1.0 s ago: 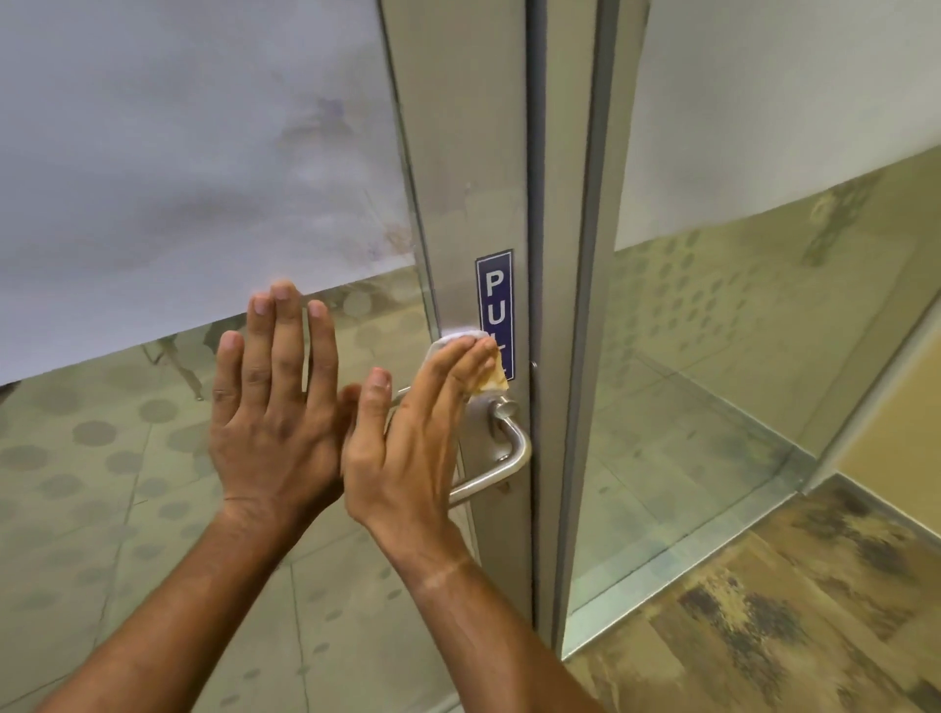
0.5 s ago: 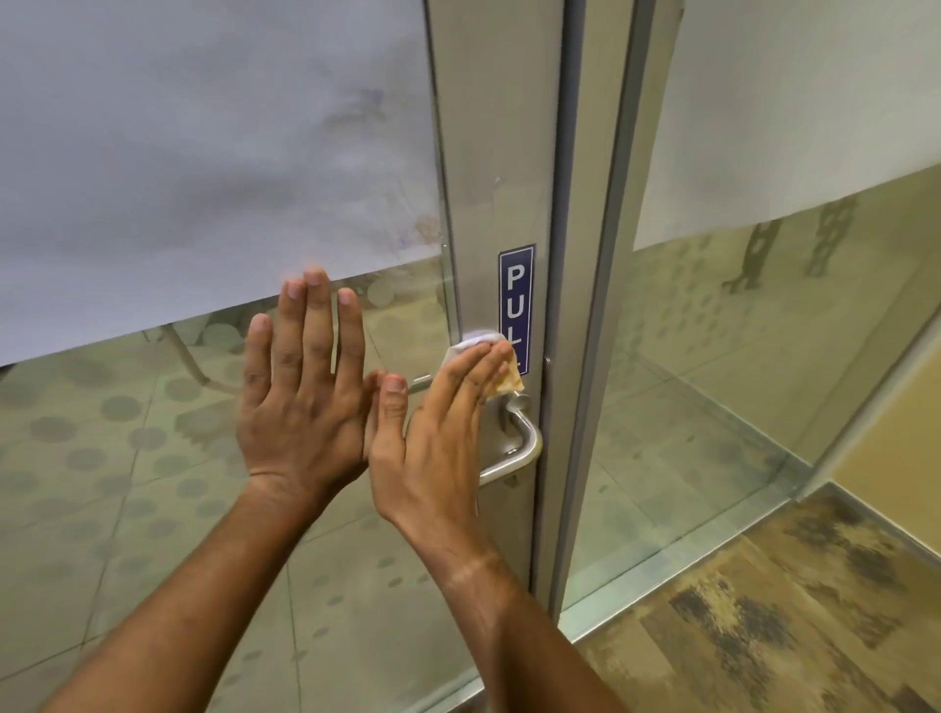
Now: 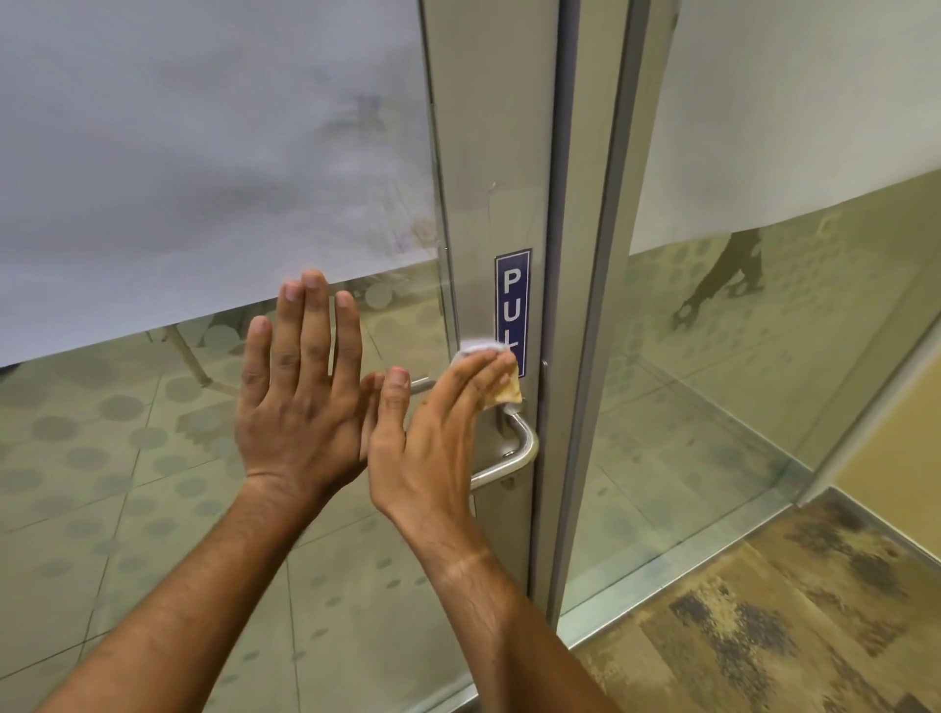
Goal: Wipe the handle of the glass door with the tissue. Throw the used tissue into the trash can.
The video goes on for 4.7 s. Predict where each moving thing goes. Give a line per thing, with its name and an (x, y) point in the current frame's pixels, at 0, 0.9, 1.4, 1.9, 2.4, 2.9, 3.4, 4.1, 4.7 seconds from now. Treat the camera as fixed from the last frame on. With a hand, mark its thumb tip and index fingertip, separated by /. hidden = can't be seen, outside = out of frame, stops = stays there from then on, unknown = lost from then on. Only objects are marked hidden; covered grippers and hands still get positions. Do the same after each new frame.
crumpled white and yellow tissue: (490, 370) (492, 339) (492, 367) (488, 356) (496, 353) (512, 377) (385, 432) outside hidden
left hand: (380, 357)/(324, 283) (370, 360)/(326, 283) (372, 360)/(328, 282) (369, 361)/(328, 283) (369, 360)/(328, 280) (373, 396)/(333, 304) (311, 526)/(215, 423) outside unknown
right hand: (394, 366)/(493, 341) (399, 365)/(492, 317) (398, 381)/(492, 338) (399, 380)/(483, 323) (475, 401)/(480, 328) (514, 385)/(517, 345) (425, 453)/(392, 410) outside outside

